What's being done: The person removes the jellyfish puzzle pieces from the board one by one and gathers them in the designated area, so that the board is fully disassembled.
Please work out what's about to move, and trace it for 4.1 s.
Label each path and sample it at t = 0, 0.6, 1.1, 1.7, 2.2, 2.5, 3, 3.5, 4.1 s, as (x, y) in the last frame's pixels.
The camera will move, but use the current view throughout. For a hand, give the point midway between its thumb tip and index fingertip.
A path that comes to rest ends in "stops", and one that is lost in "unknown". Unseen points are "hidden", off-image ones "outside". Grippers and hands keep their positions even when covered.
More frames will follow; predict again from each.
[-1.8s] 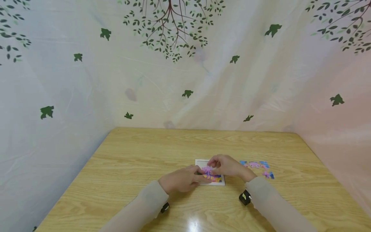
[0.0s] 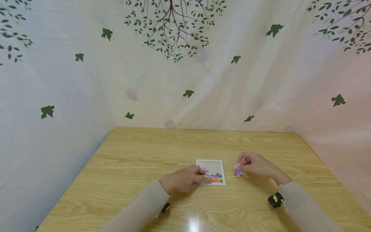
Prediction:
pink and purple center puzzle piece: (238, 170) (257, 172) stops
right hand: (237, 166) (256, 170) (256, 171) (256, 171) (253, 169) (246, 168) (227, 167) (213, 168) (206, 171)

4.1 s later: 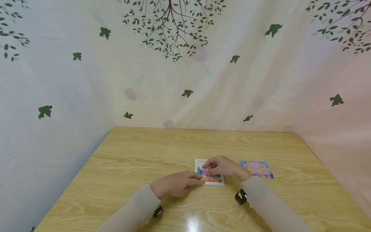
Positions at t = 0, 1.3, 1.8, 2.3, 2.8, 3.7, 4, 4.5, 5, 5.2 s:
pink and green edge puzzle piece: (201, 171) (201, 170) (201, 170) (209, 168) (228, 170) (245, 172) (246, 173) (246, 173) hidden hidden
right hand: (205, 171) (204, 169) (204, 168) (211, 165) (229, 167) (245, 171) (246, 171) (245, 170) (237, 171) (232, 173)

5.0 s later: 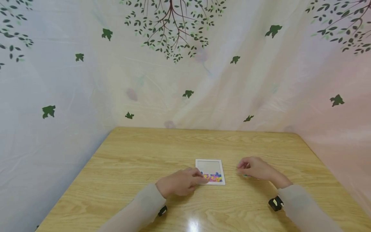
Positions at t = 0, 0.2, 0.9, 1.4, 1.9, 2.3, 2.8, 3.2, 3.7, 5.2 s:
blue and yellow corner puzzle piece: (218, 178) (218, 178) (218, 178) (218, 178) (218, 177) (219, 176) (227, 176) (244, 176) (266, 181) (272, 183)
right hand: (237, 171) (232, 173) (218, 176) (218, 177) (218, 177) (219, 176) (228, 174) (244, 175) (266, 179) (272, 182)

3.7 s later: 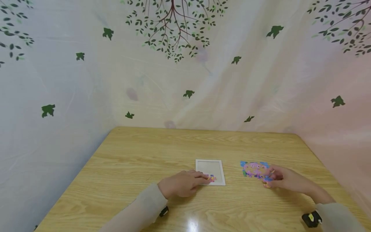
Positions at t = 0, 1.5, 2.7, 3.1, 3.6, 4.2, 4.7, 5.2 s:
blue and yellow corner puzzle piece: (267, 182) (273, 184) stops
right hand: (267, 180) (272, 183) (236, 174) (222, 175) (214, 177) stops

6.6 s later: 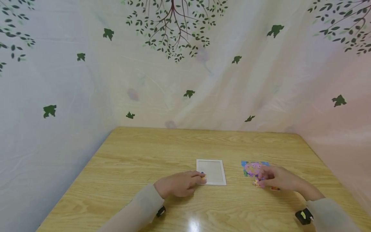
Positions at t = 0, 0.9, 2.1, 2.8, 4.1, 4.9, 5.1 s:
right hand: (260, 182) (260, 183) (238, 177) (215, 176) (205, 176) (205, 174) (208, 172)

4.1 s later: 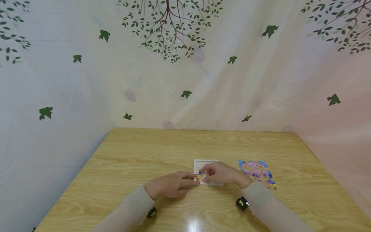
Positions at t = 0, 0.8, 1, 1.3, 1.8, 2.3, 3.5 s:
orange corner puzzle piece with blue tab: (199, 177) (200, 176) (202, 175) (214, 173) (235, 175) (245, 181) (247, 183)
right hand: (202, 176) (202, 174) (205, 172) (214, 169) (234, 171) (245, 176) (246, 178)

